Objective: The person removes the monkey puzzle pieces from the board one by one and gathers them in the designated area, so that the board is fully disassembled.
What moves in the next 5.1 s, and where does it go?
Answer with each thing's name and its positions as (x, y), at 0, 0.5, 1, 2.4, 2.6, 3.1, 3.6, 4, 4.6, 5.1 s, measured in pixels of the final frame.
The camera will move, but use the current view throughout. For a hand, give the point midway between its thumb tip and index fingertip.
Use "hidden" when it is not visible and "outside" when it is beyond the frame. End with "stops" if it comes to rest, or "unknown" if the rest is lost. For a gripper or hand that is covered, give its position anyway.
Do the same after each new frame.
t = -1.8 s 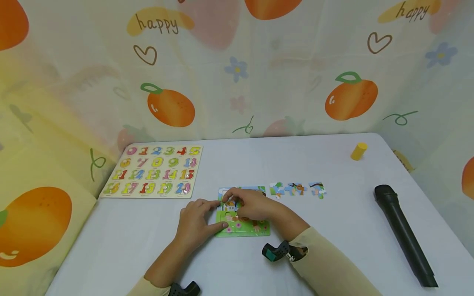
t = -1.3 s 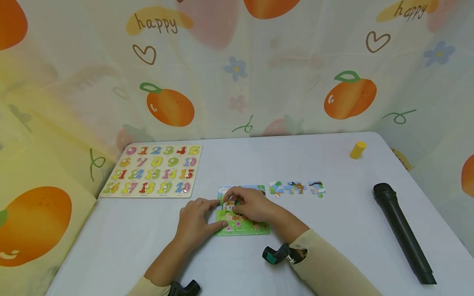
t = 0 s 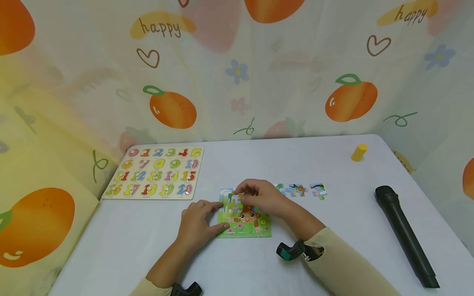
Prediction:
puzzle piece with white house: (234, 203) (256, 206) (276, 212) (280, 211) stops
left hand: (221, 214) (221, 214) (221, 214) (222, 214) (222, 213) (230, 212) stops
right hand: (234, 196) (254, 203) (273, 207) (279, 203) (277, 200) (257, 200) (238, 203) (237, 208) (240, 208) (242, 208)

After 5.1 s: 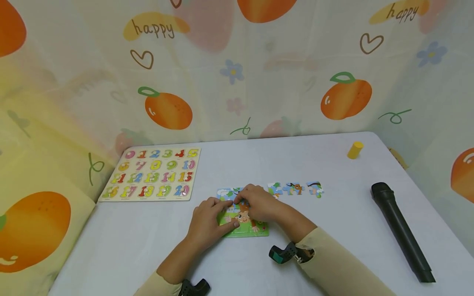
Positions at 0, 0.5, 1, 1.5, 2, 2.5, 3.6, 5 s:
puzzle piece with monkey face: (241, 212) (242, 211) (242, 210) (243, 210) (249, 208) (271, 208) (300, 211) (298, 211)
right hand: (239, 208) (238, 206) (234, 202) (235, 197) (243, 195) (261, 196) (291, 200) (287, 194)

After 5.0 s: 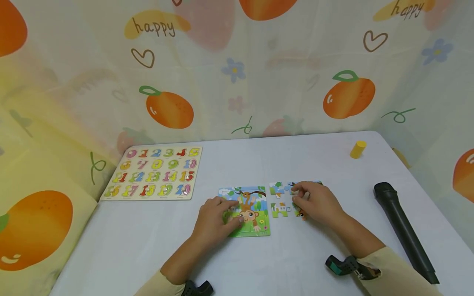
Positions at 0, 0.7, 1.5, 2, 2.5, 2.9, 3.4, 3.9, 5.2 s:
puzzle piece with monkey eye and ear: (258, 212) (258, 212) (258, 212) (257, 209) (256, 209) (255, 209) (257, 210) (276, 211) (317, 211)
left hand: (236, 210) (246, 212) stops
right hand: (288, 194) (261, 199) (250, 209) (251, 210) (252, 205) (252, 204) (252, 203) (270, 204) (311, 204)

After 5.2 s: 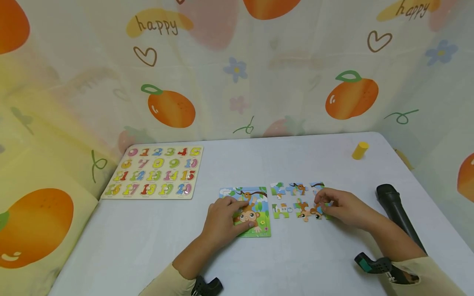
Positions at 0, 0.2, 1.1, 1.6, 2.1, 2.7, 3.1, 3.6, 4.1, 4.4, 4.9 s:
left hand: (248, 212) (248, 212) (247, 212) (247, 212) (242, 215) (221, 217) stops
right hand: (313, 205) (316, 205) (318, 205) (319, 204) (310, 205) (282, 207) (253, 209) (228, 215) (223, 222) (225, 220) (229, 218)

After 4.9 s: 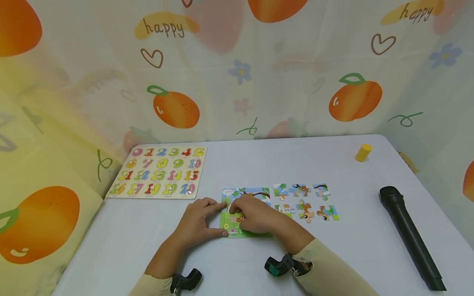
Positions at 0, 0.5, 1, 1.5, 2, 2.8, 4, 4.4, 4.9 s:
green corner puzzle piece with flowers: (231, 226) (231, 225) (231, 225) (232, 220) (240, 213) (272, 223) (287, 233) (288, 234) (286, 238)
right hand: (232, 218) (231, 217) (227, 215) (230, 210) (239, 203) (271, 213) (281, 224) (281, 224) (279, 221)

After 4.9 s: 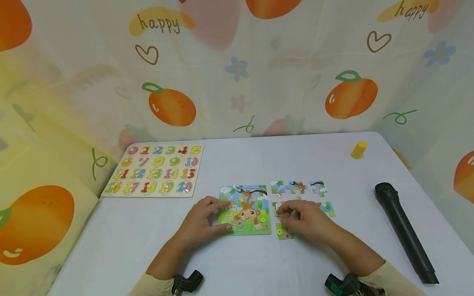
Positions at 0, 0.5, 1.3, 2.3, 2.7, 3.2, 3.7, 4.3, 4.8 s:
green edge puzzle piece with monkey chin: (246, 225) (246, 225) (246, 225) (246, 225) (245, 224) (243, 223) (242, 221) (245, 214) (259, 210)
right hand: (276, 218) (261, 211) (238, 217) (246, 219) (246, 218) (241, 219) (238, 217) (242, 208) (255, 204)

